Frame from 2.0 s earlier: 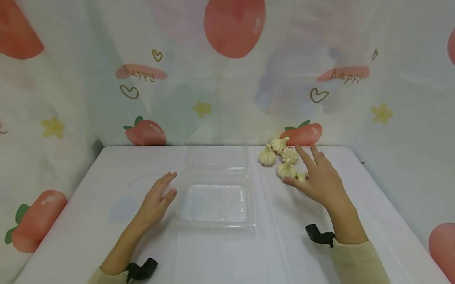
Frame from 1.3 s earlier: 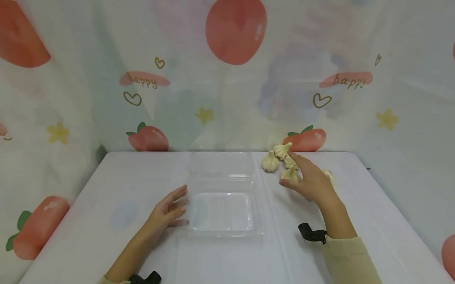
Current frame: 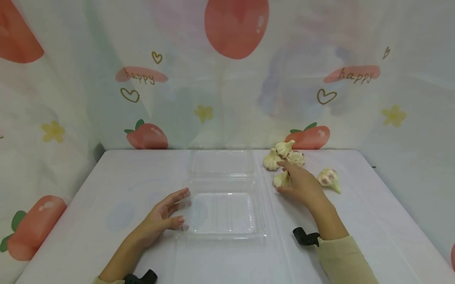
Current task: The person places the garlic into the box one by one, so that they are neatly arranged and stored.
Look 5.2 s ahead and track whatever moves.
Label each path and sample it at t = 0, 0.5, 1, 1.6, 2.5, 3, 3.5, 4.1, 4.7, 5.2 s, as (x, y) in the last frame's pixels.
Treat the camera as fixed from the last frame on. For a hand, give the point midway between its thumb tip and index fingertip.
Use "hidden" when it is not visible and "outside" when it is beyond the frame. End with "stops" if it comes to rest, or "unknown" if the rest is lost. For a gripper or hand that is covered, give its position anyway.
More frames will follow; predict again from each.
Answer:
white garlic bulb: (282, 181) (276, 184) (275, 179) (266, 180) (247, 191) (237, 199) (225, 212) (215, 220) (211, 225) (212, 225)
right hand: (285, 176) (281, 185) (279, 179) (270, 181) (251, 192) (241, 202) (230, 214) (221, 220) (219, 220) (224, 213)

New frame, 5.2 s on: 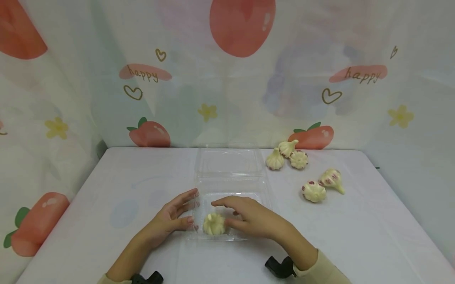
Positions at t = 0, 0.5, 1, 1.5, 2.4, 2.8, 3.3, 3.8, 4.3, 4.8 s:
white garlic bulb: (314, 191) (314, 191) (314, 191) (314, 191) (314, 191) (314, 191) (314, 191) (301, 191) (295, 181) (289, 178)
right hand: (227, 212) (244, 195) (268, 178) (286, 169) (303, 170) (306, 172) (303, 182) (301, 192) (297, 184) (291, 178)

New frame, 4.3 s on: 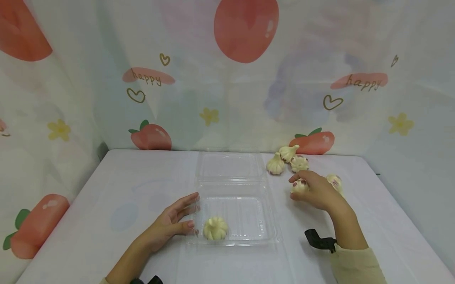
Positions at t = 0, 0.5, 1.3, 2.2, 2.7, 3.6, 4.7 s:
white garlic bulb: (300, 188) (295, 185) (291, 178) (283, 178) (277, 183) (265, 190) (252, 199)
right hand: (298, 189) (292, 182) (291, 168) (286, 176) (279, 181) (267, 188) (253, 200)

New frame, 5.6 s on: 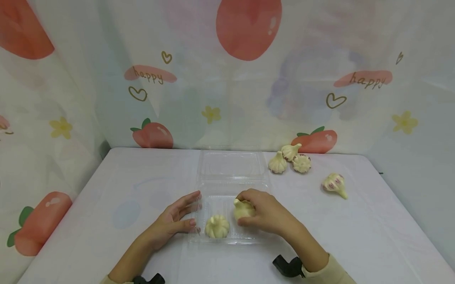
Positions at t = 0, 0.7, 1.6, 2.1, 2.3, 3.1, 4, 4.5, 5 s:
white garlic bulb: (244, 210) (238, 219) (235, 222) stops
right hand: (245, 212) (240, 221) (237, 222) (237, 224) (237, 222) (252, 202) (269, 184) (275, 177) (279, 172)

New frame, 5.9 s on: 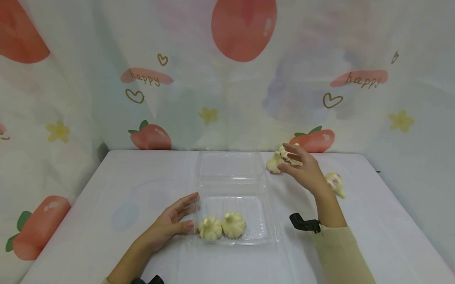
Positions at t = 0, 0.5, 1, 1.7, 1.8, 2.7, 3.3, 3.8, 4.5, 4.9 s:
white garlic bulb: (275, 164) (273, 163) (269, 168) (269, 175) (269, 176) (276, 165) (271, 162) (266, 162) (257, 166) (249, 171)
right hand: (288, 155) (280, 159) (280, 164) (278, 173) (277, 173) (282, 164) (276, 161) (271, 162) (264, 167) (255, 173)

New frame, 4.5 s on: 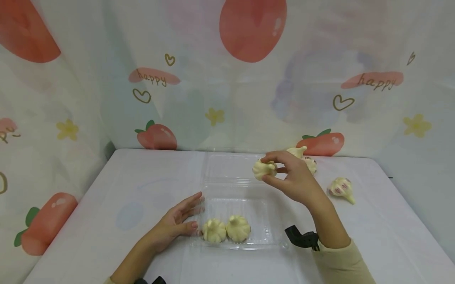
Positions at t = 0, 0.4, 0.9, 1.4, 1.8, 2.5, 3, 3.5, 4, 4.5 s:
white garlic bulb: (264, 169) (256, 174) (247, 182) (241, 186) (237, 189) (220, 203) (222, 202) (218, 207) stops
right hand: (270, 170) (262, 176) (252, 183) (247, 187) (242, 191) (225, 204) (226, 202) (222, 203) stops

